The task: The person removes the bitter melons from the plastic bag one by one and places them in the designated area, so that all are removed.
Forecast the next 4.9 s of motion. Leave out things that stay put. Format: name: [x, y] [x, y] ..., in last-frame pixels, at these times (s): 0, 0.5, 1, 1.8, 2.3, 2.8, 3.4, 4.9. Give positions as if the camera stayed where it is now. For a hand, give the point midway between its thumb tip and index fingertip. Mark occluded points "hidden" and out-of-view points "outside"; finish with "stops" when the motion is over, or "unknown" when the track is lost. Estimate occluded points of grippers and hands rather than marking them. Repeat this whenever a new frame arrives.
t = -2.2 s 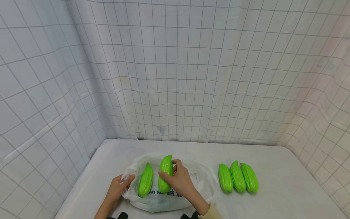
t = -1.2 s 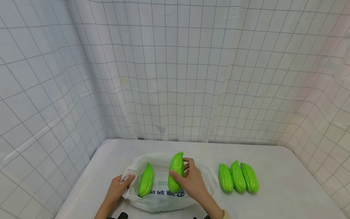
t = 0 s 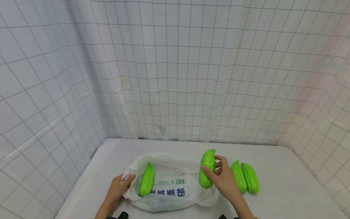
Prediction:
green bitter melon: [207, 168] [216, 171] [227, 178] [238, 197] [240, 200] [241, 204] [240, 205] [237, 205]
right hand: [202, 161] [212, 164] [222, 171] [231, 190] [233, 195] [233, 199] stops

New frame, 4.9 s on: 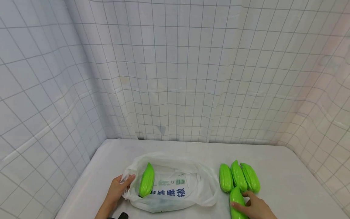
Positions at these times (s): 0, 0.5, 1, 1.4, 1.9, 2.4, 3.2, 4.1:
right hand: [232, 200] [234, 193] [235, 183] [232, 172] [223, 165] [209, 162] [183, 162] [163, 168]

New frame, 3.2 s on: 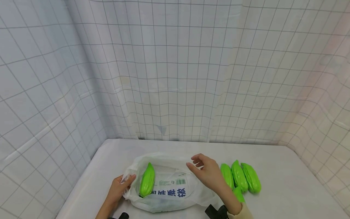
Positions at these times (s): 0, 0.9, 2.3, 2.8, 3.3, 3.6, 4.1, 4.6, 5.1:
right hand: [183, 162] [163, 168] [147, 172] [146, 172] [146, 173] stops

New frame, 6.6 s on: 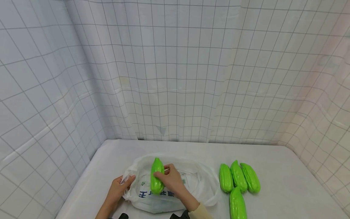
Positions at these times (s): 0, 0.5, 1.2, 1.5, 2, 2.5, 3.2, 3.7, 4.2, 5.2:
green bitter melon: [157, 176] [160, 174] [170, 169] [176, 167] [187, 166] [196, 165] [210, 166] [224, 169] [236, 174] [250, 190]
right hand: [153, 170] [156, 167] [165, 161] [171, 160] [181, 158] [191, 158] [204, 159] [218, 161] [230, 167] [243, 180]

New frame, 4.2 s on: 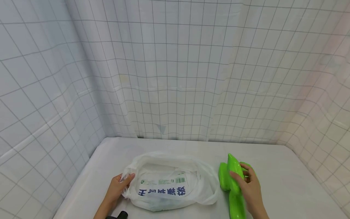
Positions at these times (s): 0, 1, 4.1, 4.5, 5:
green bitter melon: [235, 173] [249, 189] hidden [253, 204] [254, 205]
right hand: [229, 166] [243, 179] unknown

